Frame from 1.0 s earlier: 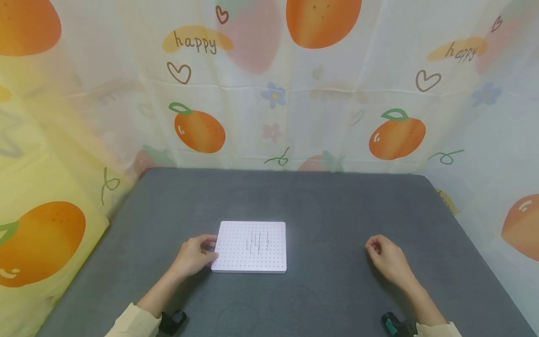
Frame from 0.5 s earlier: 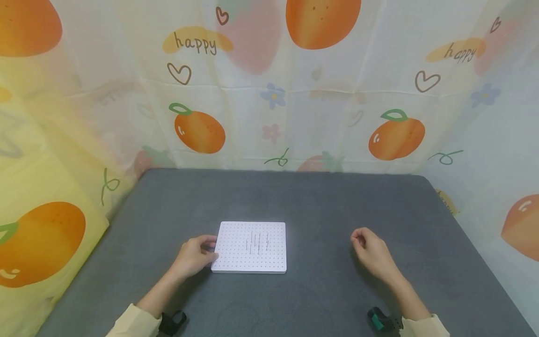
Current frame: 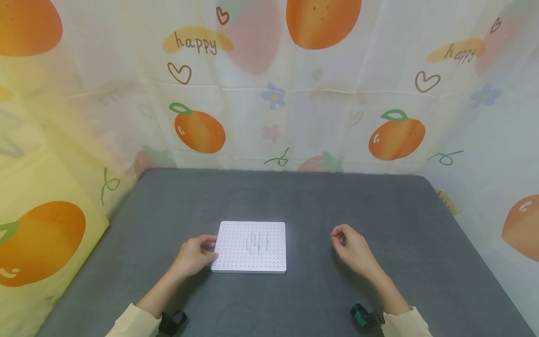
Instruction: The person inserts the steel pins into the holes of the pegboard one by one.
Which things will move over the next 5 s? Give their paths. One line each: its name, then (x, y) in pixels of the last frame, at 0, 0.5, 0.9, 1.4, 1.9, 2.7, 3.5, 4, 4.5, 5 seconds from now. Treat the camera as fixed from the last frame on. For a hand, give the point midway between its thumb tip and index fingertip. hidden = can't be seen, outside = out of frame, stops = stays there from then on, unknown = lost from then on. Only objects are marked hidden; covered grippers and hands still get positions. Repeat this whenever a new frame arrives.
thin steel pin: (332, 238) (314, 237) (300, 238) (287, 239) (275, 243) (270, 249) stops
left hand: (212, 246) (213, 246) (212, 246) (213, 246) (213, 246) (212, 245) (212, 246) (213, 246) (212, 241) (209, 217)
right hand: (328, 238) (311, 236) (297, 236) (284, 238) (273, 241) (268, 246) (268, 248) (277, 248) (310, 238) (340, 223)

